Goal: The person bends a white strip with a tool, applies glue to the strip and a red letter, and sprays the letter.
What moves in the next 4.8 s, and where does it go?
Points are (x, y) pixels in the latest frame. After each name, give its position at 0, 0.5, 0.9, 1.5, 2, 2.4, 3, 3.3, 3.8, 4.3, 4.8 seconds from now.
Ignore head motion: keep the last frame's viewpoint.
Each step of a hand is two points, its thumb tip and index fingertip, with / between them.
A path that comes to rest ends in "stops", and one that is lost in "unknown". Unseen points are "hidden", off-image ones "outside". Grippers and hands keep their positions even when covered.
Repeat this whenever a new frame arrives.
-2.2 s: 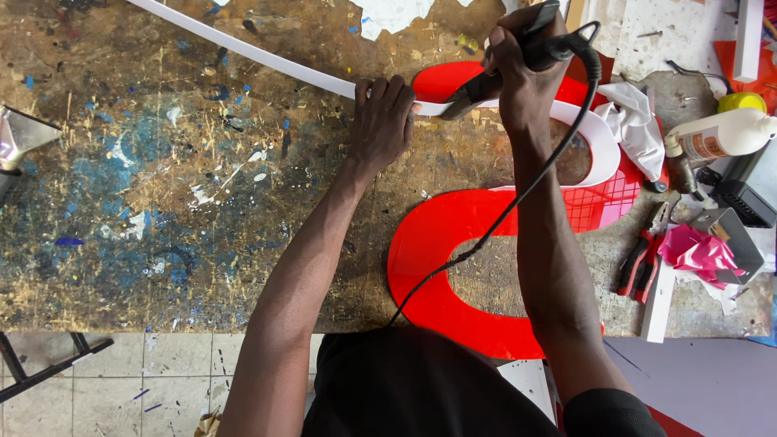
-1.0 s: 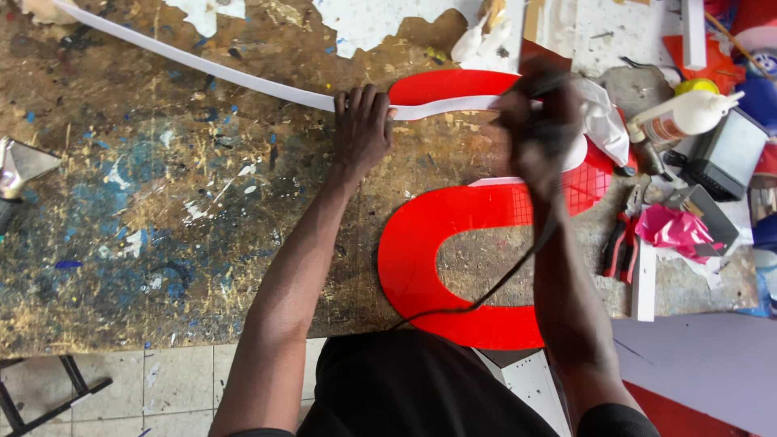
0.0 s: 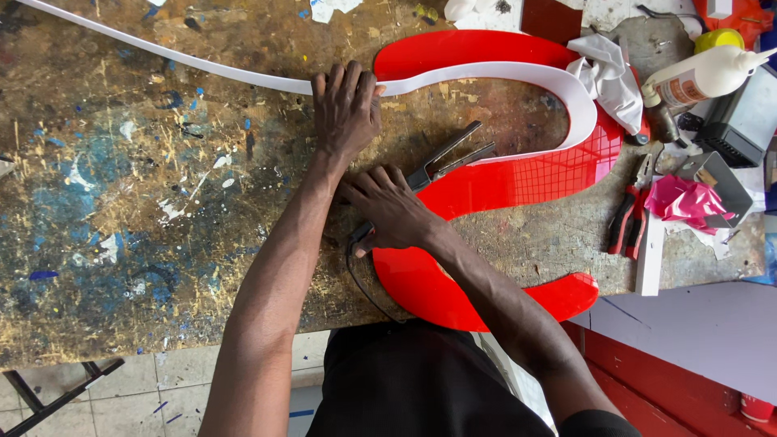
small white glue bottle: (459, 8) (459, 8) (459, 8) (454, 3) (441, 17) (424, 21) (436, 39) (434, 39) (445, 30) (441, 48) (440, 44)
left hand: (374, 84)/(367, 87) (370, 83)/(365, 86) (370, 81)/(364, 92) (369, 88)/(362, 93) (365, 92)/(362, 94) (362, 99)/(362, 98) (372, 95)/(372, 99) (372, 99)/(371, 103) (370, 98)/(369, 104) (371, 100)/(369, 107) (371, 104)/(370, 109)
right hand: (349, 262)/(337, 185) (391, 198)/(378, 147) (496, 34)/(497, 18) (446, 16)/outside (434, 25)/outside (418, 30)/(399, 11) (432, 47)/(433, 31) (429, 51)/(429, 34) (433, 38)/(434, 38) (430, 60)/(426, 50) (428, 54)/(427, 49)

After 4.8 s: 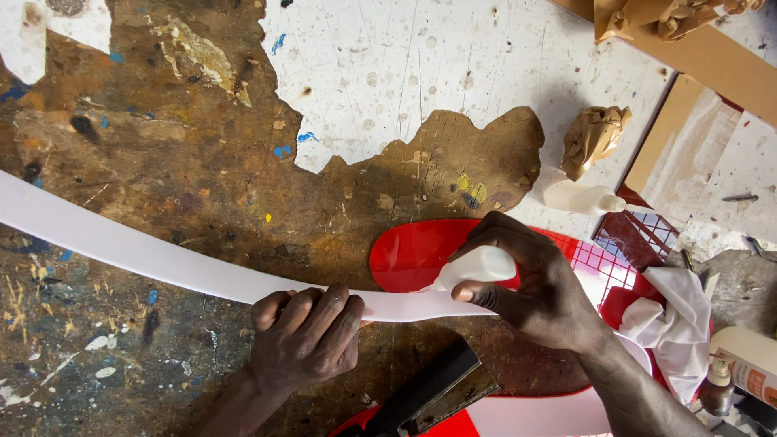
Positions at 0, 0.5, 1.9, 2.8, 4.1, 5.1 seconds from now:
long white plastic strip: (265, 288) (264, 289) (244, 271) (249, 266) (261, 270) (265, 266)
small white glue bottle: (477, 267) (489, 260) (496, 256) (614, 243) (618, 266) (618, 266)
small brown spray bottle: (716, 388) (716, 388) (716, 388) (716, 388) outside outside
left hand: (350, 312)/(350, 306) (352, 310)/(350, 307) (347, 288)/(343, 287) (361, 271)/(343, 265) (363, 284)/(353, 283) (378, 293)/(357, 285)
right hand: (454, 290)/(457, 266) (459, 272)/(477, 268) (465, 265)/(485, 192) (600, 240)/(641, 205) outside (515, 425)/(508, 384)

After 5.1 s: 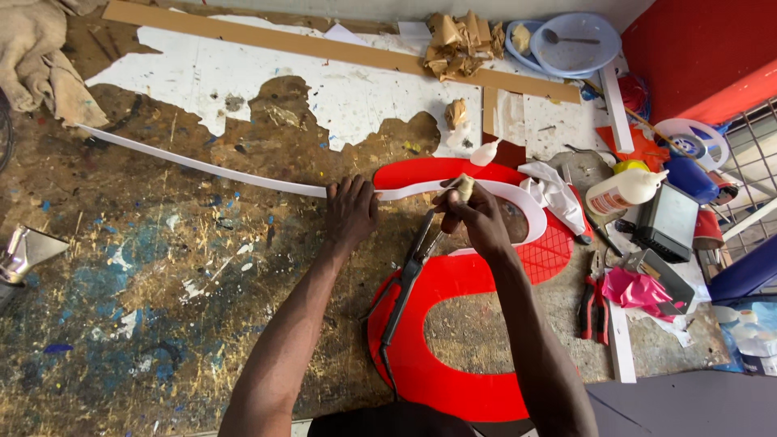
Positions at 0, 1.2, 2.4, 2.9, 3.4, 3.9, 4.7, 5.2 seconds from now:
black corded flat iron: (413, 267) (413, 267) (413, 267) (408, 274) (424, 270) (495, 238) (394, 170) (394, 164)
small brown spray bottle: (458, 202) (463, 166) (484, 184) (503, 223) stops
left hand: (380, 192)/(370, 197) (379, 196)/(369, 196) (380, 194)/(369, 198) (382, 193)/(369, 196) (383, 195)/(369, 196) (378, 195)/(373, 192) (363, 195)/(368, 164) (364, 198)/(368, 171)
right hand: (448, 194)/(443, 188) (438, 154)/(452, 173) (456, 174)/(468, 184) (429, 293)/(398, 278) (411, 285)/(401, 278) (502, 220)/(532, 189) (388, 133)/(395, 143) (385, 128)/(393, 142)

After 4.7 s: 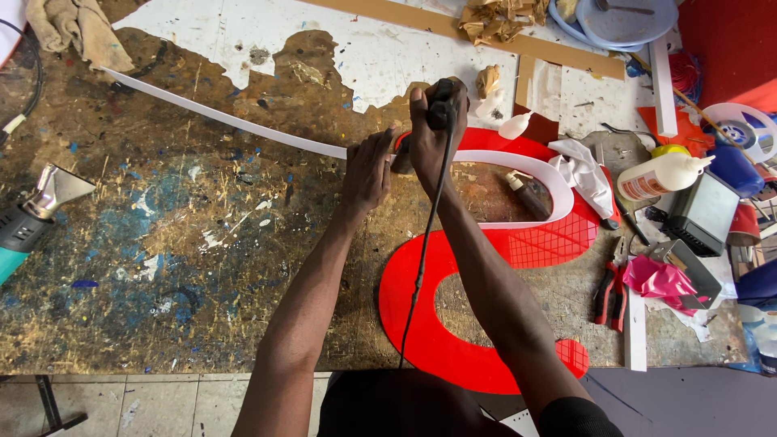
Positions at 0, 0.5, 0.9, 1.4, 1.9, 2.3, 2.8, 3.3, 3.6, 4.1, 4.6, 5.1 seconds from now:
left hand: (388, 157)/(396, 124) (388, 162)/(394, 133) (387, 164)/(396, 139) (388, 164)/(397, 141) (388, 166)/(397, 143) (388, 167)/(396, 142) (387, 161)/(394, 139) (389, 163)/(396, 142) (390, 160)/(396, 141) (384, 163)/(383, 154) stops
right hand: (422, 87)/(429, 99) (419, 82)/(425, 99) (412, 86)/(424, 101) (418, 83)/(429, 103) (409, 82)/(421, 105) (412, 86)/(422, 105) (413, 84)/(425, 109) (412, 86)/(418, 112) (412, 87)/(417, 113) (415, 88)/(421, 114) (414, 87)/(420, 113) (411, 88)/(427, 116)

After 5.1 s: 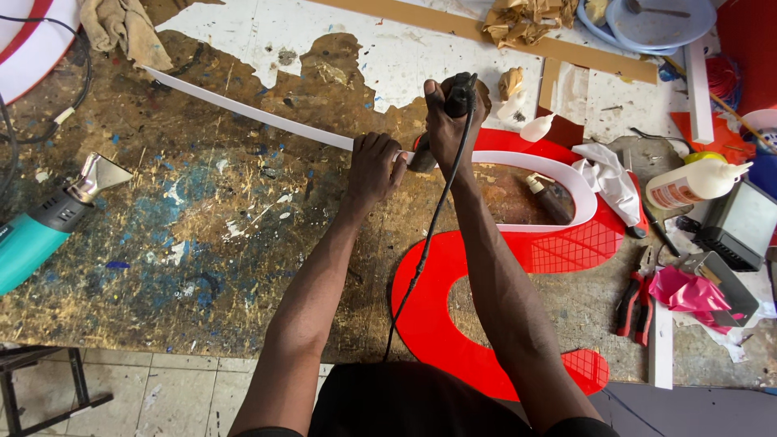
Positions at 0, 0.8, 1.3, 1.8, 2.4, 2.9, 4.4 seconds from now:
black corded flat iron: (444, 119) (446, 115) (433, 121) (424, 125) (445, 116) stops
right hand: (428, 81)/(444, 109) (426, 83)/(435, 94) unknown

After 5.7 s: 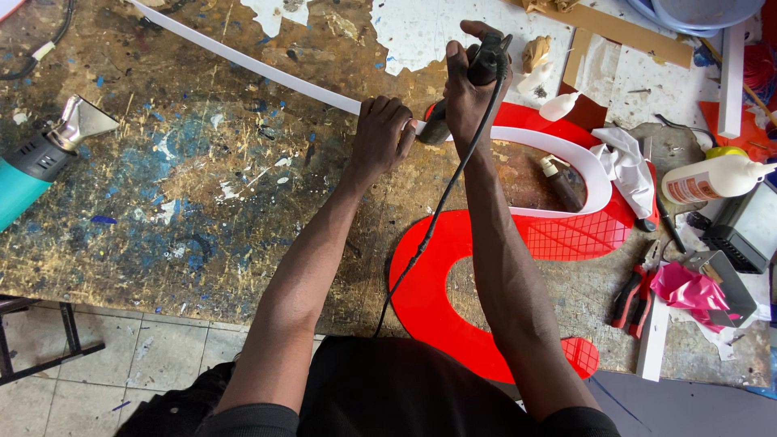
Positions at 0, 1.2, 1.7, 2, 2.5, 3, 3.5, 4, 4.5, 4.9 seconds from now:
black corded flat iron: (464, 89) (464, 91) (463, 90) (464, 90) (464, 90) (464, 90) (463, 90) (464, 90) (464, 94) (514, 87)
right hand: (453, 42)/(459, 30) (455, 43)/(457, 40) (456, 43)/(456, 41) (456, 45)/(456, 42) (456, 45)/(456, 42) (456, 43)/(454, 43) (456, 44)/(456, 41) (454, 44)/(456, 41) (452, 48)/(458, 42) (510, 44)/(525, 15)

